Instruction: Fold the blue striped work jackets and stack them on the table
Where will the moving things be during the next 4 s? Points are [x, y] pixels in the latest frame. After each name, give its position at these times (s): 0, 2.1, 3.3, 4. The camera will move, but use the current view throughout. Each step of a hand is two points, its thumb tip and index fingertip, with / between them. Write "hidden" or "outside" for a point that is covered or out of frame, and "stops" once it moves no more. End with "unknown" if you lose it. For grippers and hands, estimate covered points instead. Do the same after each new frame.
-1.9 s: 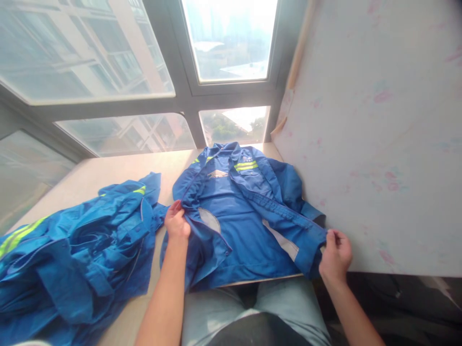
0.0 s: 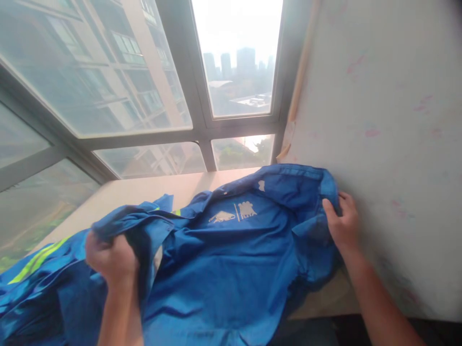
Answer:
blue work jacket with yellow stripes: [224, 255] hidden [98, 259] [101, 259]
right hand: [326, 201]/[324, 197] [290, 260]/[284, 250] [290, 258]/[285, 244] [289, 254]/[282, 244]

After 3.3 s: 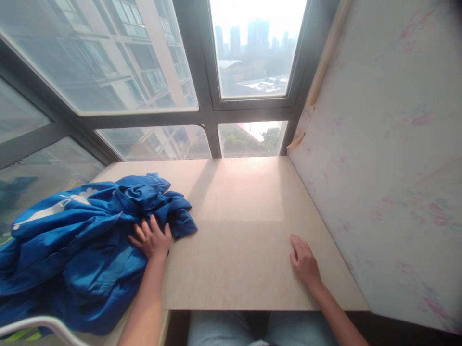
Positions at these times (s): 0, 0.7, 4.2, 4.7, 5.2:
blue work jacket with yellow stripes: [101, 240] [104, 241] [283, 236] [253, 232] [238, 221]
left hand: [164, 226]/[157, 219] [219, 249]/[216, 234] [300, 247]/[304, 238] [226, 233]/[225, 217] [145, 189]/[138, 180]

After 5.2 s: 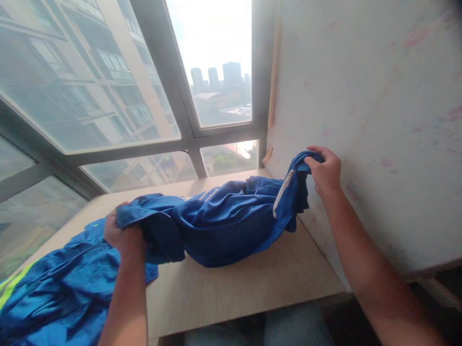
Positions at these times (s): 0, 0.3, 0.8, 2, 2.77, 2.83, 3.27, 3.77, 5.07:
blue work jacket with yellow stripes: [220, 226] [223, 232] [224, 243] [230, 241] [224, 236] [225, 238] [229, 240] stops
left hand: [137, 209]/[130, 202] [189, 196]/[179, 181] [200, 271]/[199, 259] [215, 261]/[217, 247] [212, 269]/[214, 264] [216, 272]/[216, 266] [231, 276]/[226, 277] [233, 271]/[231, 271] [239, 263]/[239, 265]
right hand: [308, 154]/[309, 147] [266, 153]/[267, 145] [275, 232]/[276, 225] [278, 228]/[277, 224] [255, 217]/[253, 216] [248, 229]/[247, 228] [248, 266]/[243, 258] [246, 264]/[243, 264] [248, 265]/[246, 265]

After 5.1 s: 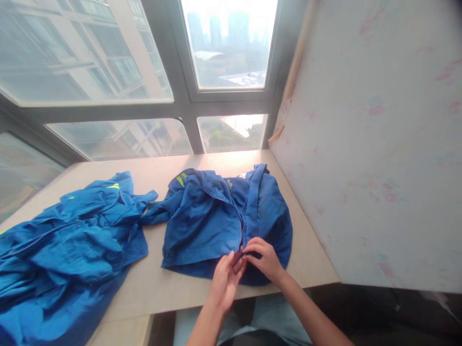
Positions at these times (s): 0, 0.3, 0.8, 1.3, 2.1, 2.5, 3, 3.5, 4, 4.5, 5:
left hand: [236, 251]/[235, 253] [236, 250]/[237, 252] [236, 251]/[238, 252] [239, 248]/[240, 253] [239, 249]/[239, 253] [239, 248]/[238, 252] [243, 246]/[242, 247] [245, 245]/[243, 247] [246, 246]/[244, 250] [244, 249]/[241, 254] [243, 249]/[241, 254]

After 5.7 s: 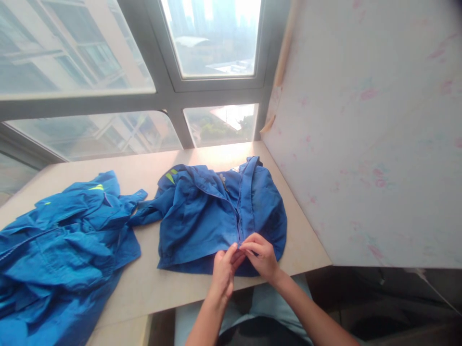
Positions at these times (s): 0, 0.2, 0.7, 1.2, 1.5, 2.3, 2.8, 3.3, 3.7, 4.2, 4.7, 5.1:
left hand: [237, 242]/[235, 249] [239, 243]/[240, 247] [239, 244]/[237, 253] [243, 249]/[239, 257] [240, 250]/[238, 260] [236, 249]/[230, 257] [236, 249]/[232, 254] [237, 247]/[234, 255] [238, 250]/[240, 257] [238, 251]/[237, 259] [239, 255]/[237, 262] [238, 256]/[233, 268]
right hand: [245, 247]/[240, 250] [244, 246]/[239, 243] [244, 248]/[239, 249] [244, 246]/[237, 244] [241, 246]/[234, 246] [239, 252]/[235, 255] [242, 253]/[237, 257] [243, 254]/[236, 258] [241, 254]/[234, 257] [239, 252]/[231, 253] [240, 253]/[232, 254] [237, 252]/[233, 256]

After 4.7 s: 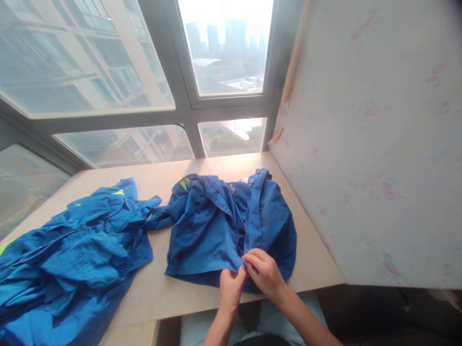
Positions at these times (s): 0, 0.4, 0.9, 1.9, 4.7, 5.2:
left hand: [247, 264]/[245, 272] [246, 265]/[242, 278] [244, 264]/[242, 275] [252, 282]/[252, 297] [256, 293]/[256, 293] [184, 292]/[187, 293]
right hand: [248, 261]/[241, 263] [246, 261]/[242, 265] [246, 263]/[241, 264] [254, 226]/[249, 230] [240, 161]/[233, 157] [304, 262]/[297, 250]

